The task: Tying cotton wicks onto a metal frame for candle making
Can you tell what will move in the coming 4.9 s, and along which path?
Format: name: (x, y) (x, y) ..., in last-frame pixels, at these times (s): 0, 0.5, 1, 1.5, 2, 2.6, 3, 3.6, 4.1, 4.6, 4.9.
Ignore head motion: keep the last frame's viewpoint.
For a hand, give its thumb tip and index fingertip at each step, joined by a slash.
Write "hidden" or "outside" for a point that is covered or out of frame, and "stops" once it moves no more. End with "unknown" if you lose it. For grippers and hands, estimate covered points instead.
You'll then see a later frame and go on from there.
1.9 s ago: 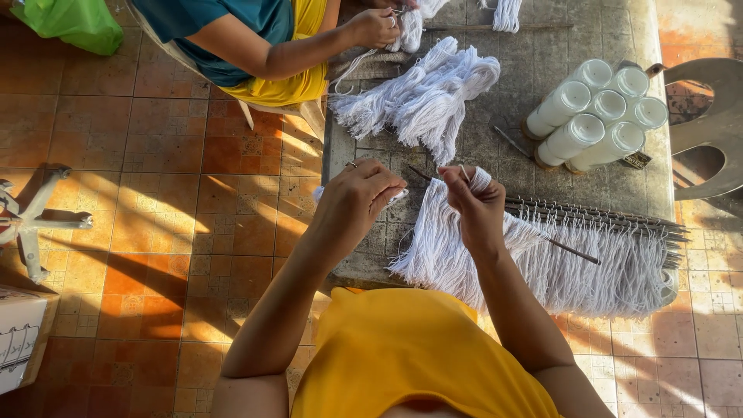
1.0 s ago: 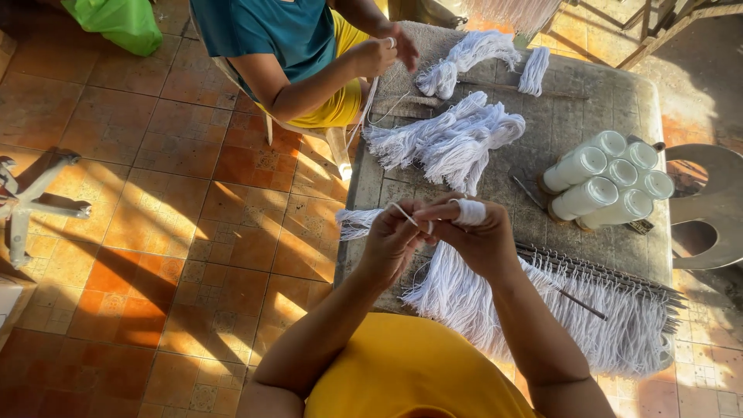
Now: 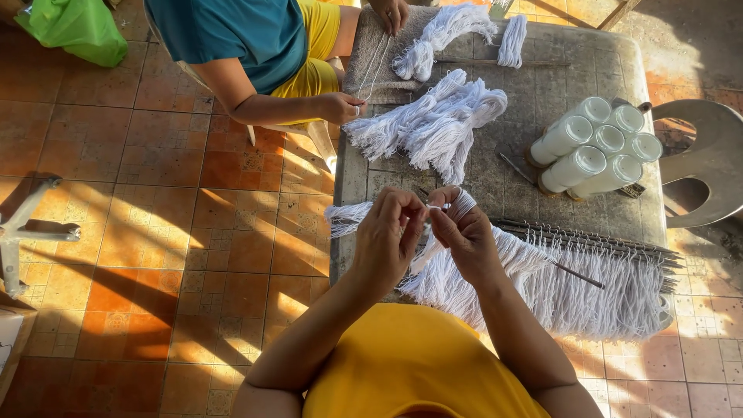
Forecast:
thin bunch of white cotton wicks: (460, 206) (467, 203) (464, 205) (445, 200) (468, 217) (480, 215) (474, 212) (463, 219) (459, 217) stops
left hand: (422, 210)/(419, 211) (434, 210)/(435, 207) (430, 205)/(428, 210) (427, 208)/(424, 212) (423, 206)/(423, 213) (423, 205)/(422, 214) (420, 216)/(417, 218) (446, 221)/(440, 217) (450, 224)/(430, 191) (442, 212)/(449, 197) (448, 209)/(447, 209)
right hand: (434, 210)/(431, 211) (445, 206)/(437, 214) (455, 209)/(432, 204) (497, 199)/(457, 203) (444, 223)/(436, 222) (446, 213)/(438, 212) (432, 220)/(437, 221) (473, 202)/(458, 212) (474, 201)/(441, 193) (460, 212)/(439, 216) (457, 215)/(435, 222)

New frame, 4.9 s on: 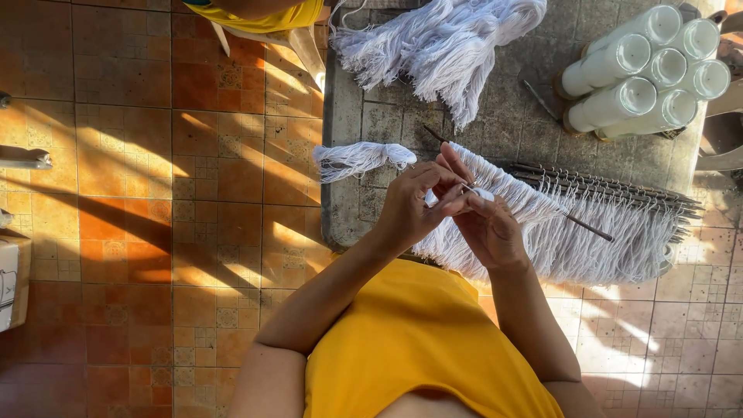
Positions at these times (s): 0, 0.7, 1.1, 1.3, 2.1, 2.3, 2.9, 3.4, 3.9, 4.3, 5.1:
thin bunch of white cotton wicks: (476, 194) (424, 193) (412, 155) (411, 155) (408, 152) (413, 155) (492, 190) (508, 202) (437, 235) (433, 228) (429, 240)
left hand: (463, 189)/(461, 187) (379, 191)/(382, 184) (380, 156)/(387, 153) (379, 155)/(386, 152) (382, 160)/(388, 155) (384, 155)/(389, 153) (429, 175)/(447, 162) (389, 203)/(395, 212) (405, 201)/(420, 207) (433, 208)/(432, 208) (426, 233)/(412, 255)
right hand: (473, 198)/(445, 206) (460, 164)/(447, 169) (397, 164)/(403, 159) (398, 163)/(401, 157) (401, 158)/(401, 154) (401, 161)/(404, 163) (455, 205)/(457, 196) (484, 200)/(487, 199) (417, 244)/(422, 242) (446, 209)/(427, 211) (434, 219)/(423, 218)

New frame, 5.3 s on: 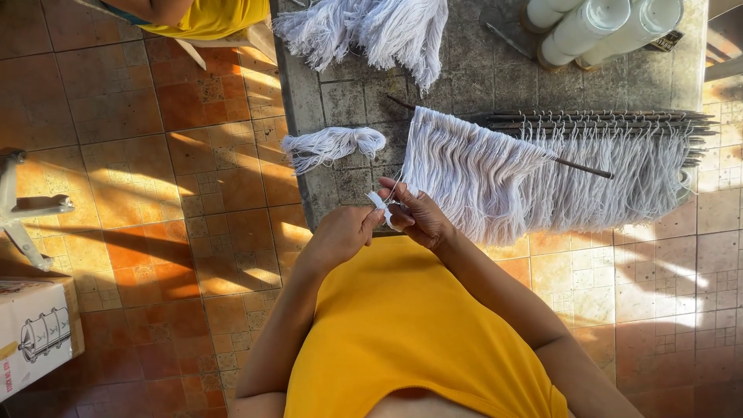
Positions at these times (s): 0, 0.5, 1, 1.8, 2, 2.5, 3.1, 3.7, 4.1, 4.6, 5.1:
thin bunch of white cotton wicks: (382, 207) (392, 201) (391, 199) (429, 171) (446, 180) (438, 177) (263, 207) (131, 279) (119, 271) (50, 304) (42, 253)
left hand: (378, 208)/(372, 237) (374, 213)/(371, 239) (370, 212)/(372, 228) (396, 204)/(386, 160) (386, 208)/(400, 202) (331, 212)/(334, 211) (259, 259)/(266, 258) (100, 314)/(82, 315) (89, 318)/(79, 304) outside (13, 287)/outside
right hand: (397, 186)/(381, 181) (411, 171)/(395, 167) (416, 164)/(401, 159) (414, 169)/(404, 172) (446, 149)/(432, 149) (414, 196)/(413, 167) (244, 235)/(233, 234) (118, 299)/(133, 287) (100, 291)/(118, 278) (86, 300)/(89, 297) (51, 253)/(63, 263)

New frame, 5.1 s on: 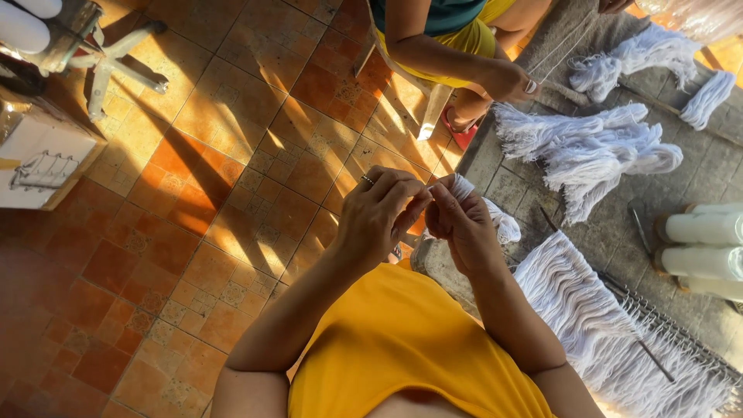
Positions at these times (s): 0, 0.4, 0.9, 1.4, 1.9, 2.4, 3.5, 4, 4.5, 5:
thin bunch of white cotton wicks: (461, 189) (364, 155) (271, 123) outside outside outside outside outside outside outside
left hand: (425, 196)/(427, 192) (313, 153)/(307, 149) (205, 105)/(200, 98) (242, 19)/(240, 2) outside outside outside outside outside outside
right hand: (438, 187)/(426, 196) (353, 157)/(343, 169) (250, 135)/(257, 139) (254, 17)/(258, 24) outside outside outside outside outside outside

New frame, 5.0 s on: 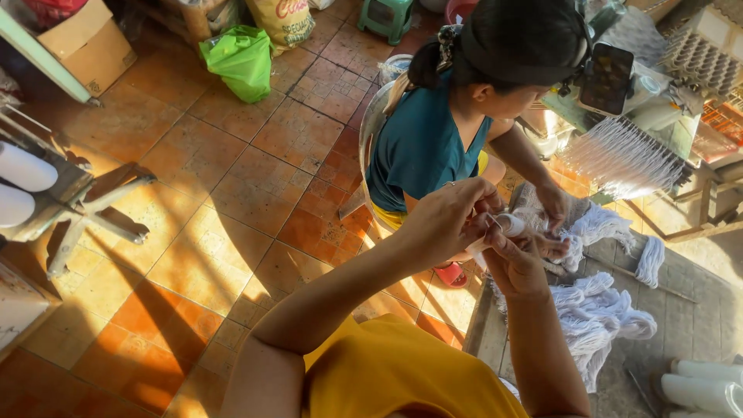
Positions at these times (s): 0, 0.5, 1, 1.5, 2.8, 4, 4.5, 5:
thin bunch of white cotton wicks: (504, 226) (573, 190) (583, 172) (568, 132) (534, 180) outside outside (553, 415)
left hand: (488, 219)/(494, 203) (440, 257)/(444, 244) (412, 277)/(418, 262) (388, 281)/(390, 273) (374, 280)/(372, 259) outside outside (523, 407)/(529, 401)
right hand: (490, 237)/(485, 240) (642, 139)/(624, 144) (592, 127)/(607, 105) (564, 122)/(586, 90) (504, 170)/(513, 176) outside outside (544, 413)/(542, 414)

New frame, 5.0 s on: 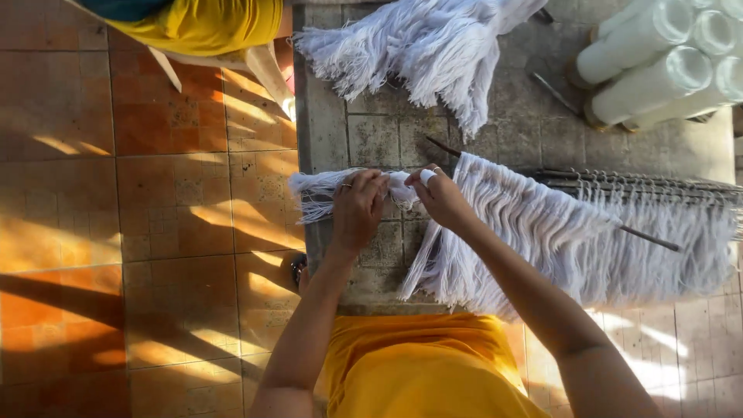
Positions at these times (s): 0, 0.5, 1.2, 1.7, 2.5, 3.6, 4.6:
thin bunch of white cotton wicks: (427, 178) (440, 204) (538, 292) (537, 258) (540, 264) (460, 290) (495, 296)
left hand: (378, 189)/(386, 178) (391, 204)/(395, 199) (489, 322)/(499, 292) (398, 279)/(405, 271) (387, 252)/(383, 251) (410, 289)/(402, 291) (466, 310)/(461, 290)
right hand: (413, 183)/(415, 185) (417, 218)/(419, 215) (487, 296)/(495, 284) (509, 258)/(512, 254) (511, 264)/(516, 260) (441, 309)/(433, 292) (458, 300)/(458, 293)

